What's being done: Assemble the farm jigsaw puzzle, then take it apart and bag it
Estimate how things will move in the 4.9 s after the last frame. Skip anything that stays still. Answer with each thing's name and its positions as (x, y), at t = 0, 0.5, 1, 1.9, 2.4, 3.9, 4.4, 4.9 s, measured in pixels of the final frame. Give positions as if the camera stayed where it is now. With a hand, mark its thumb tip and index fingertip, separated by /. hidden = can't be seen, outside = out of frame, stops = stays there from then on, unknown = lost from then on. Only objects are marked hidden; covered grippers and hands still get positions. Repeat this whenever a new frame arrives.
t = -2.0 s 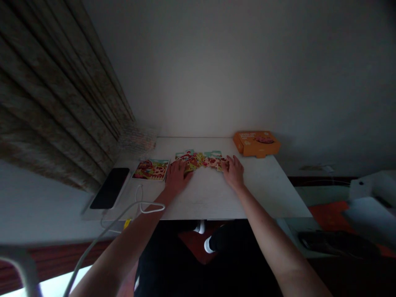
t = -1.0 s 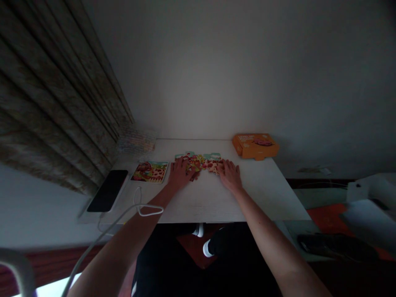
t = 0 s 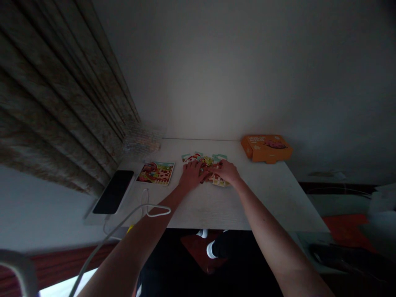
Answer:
colorful farm jigsaw pieces: (208, 168) (210, 171) (212, 172) (214, 173) (214, 175) (208, 177) (200, 175) (203, 173)
clear plastic bag for the farm puzzle: (142, 141) (142, 141) (142, 141) (141, 139) (156, 175) (156, 174) (169, 174) (158, 174)
left hand: (206, 171)/(203, 163) (205, 170)/(203, 163) (202, 169)/(202, 163) (155, 147)/(154, 147) (160, 176)/(165, 175) (171, 174)/(173, 174) (183, 176)/(184, 178) (170, 171)/(170, 169)
right hand: (208, 169)/(216, 167) (211, 171)/(214, 166) (222, 168)/(226, 164) (227, 167)/(232, 165) (227, 168)/(232, 165) (212, 162)/(217, 161) (192, 164)/(196, 162) (164, 176)/(159, 175)

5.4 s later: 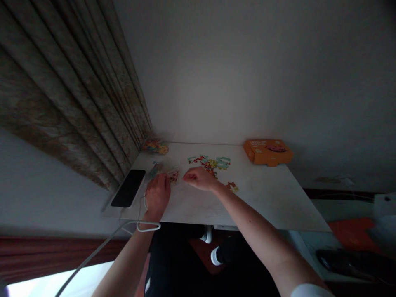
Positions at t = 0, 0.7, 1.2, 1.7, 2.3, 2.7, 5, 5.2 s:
colorful farm jigsaw pieces: (209, 166) (207, 170) (217, 174) (218, 173) (215, 173) (215, 174) (222, 173) (219, 173)
left hand: (167, 178)/(168, 178) (209, 191)/(209, 176) (216, 179)/(207, 167) (216, 178)/(213, 166) (209, 181)/(207, 169) (208, 185)/(206, 170) (224, 176)/(221, 173) (218, 174)/(212, 168)
right hand: (183, 178)/(182, 181) (204, 165)/(203, 163) (223, 162)/(225, 158) (223, 164)/(220, 165) (214, 170)/(216, 169) (213, 171)/(216, 172) (226, 172)/(234, 165) (221, 174)/(224, 165)

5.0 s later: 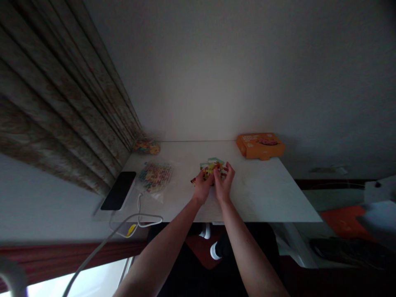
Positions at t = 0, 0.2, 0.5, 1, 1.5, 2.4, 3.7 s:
colorful farm jigsaw pieces: (212, 170) (209, 170) (208, 169) (194, 180) (207, 176) (208, 177) (213, 177)
left hand: (214, 173)/(212, 170) (208, 172)/(203, 166) (204, 172)/(201, 165) (170, 183)/(165, 172) (160, 177)/(161, 180) (199, 186)/(200, 178) (205, 176)/(202, 165)
right hand: (216, 169)/(225, 161) (211, 171)/(215, 162) (207, 174)/(210, 164) (191, 181)/(193, 173) (160, 174)/(161, 174) (210, 166)/(210, 160) (218, 174)/(216, 168)

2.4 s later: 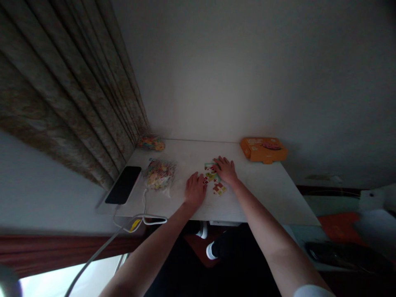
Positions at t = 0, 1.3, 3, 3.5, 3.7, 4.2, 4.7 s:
colorful farm jigsaw pieces: (213, 177) (218, 177) (220, 182) (221, 186) (222, 186) (223, 185) (217, 176)
left hand: (203, 185)/(205, 177) (209, 175)/(207, 164) unknown
right hand: (215, 166)/(214, 160) (223, 175)/(221, 168) (224, 178)/(227, 172) (226, 191)/(223, 179) (225, 192)/(225, 181) (223, 191)/(224, 184) (217, 173)/(218, 173)

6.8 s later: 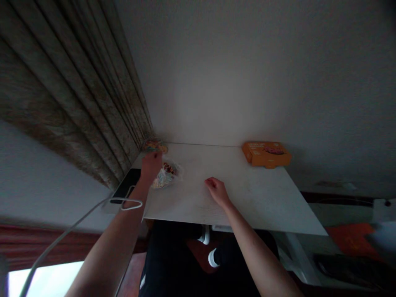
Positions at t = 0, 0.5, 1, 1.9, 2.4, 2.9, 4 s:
clear plastic bag for the farm puzzle: (165, 173) (147, 157) (145, 151) (148, 155) stops
clear bag of green-backed puzzle pieces: (156, 147) (156, 147) (156, 147) (166, 144) (171, 143) (182, 151) (182, 151)
illustrated puzzle reference card: hidden (164, 172) (164, 172) (164, 172) (164, 172) (172, 174) (191, 162)
left hand: (161, 152)/(160, 160) (133, 137)/(135, 139) (145, 151)/(144, 148) (178, 184)/(181, 176) (181, 185)/(183, 177) (184, 190)/(184, 178) (176, 159)/(180, 164)

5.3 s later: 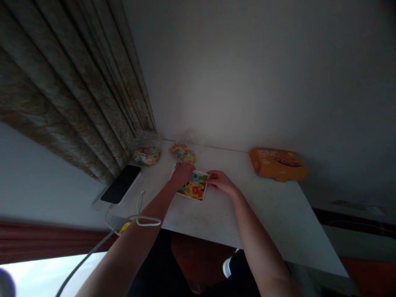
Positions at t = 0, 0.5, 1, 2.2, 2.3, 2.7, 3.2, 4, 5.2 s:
clear bag of green-backed puzzle pieces: (183, 153) (183, 153) (183, 153) (200, 149) (204, 150) (221, 158) (222, 161) (219, 162) (221, 167)
illustrated puzzle reference card: (192, 184) (179, 185) (161, 180) stops
left hand: (190, 170)/(195, 170) (189, 185)/(185, 173) (170, 180)/(166, 170) (205, 155)/(205, 156) unknown
right hand: (204, 181)/(204, 176) (199, 179)/(198, 178) (206, 174)/(204, 174) (225, 162)/(226, 166) (227, 161)/(226, 164) (229, 155)/(221, 162) (230, 158)/(235, 153) (231, 162)/(230, 164) (231, 166)/(233, 170)

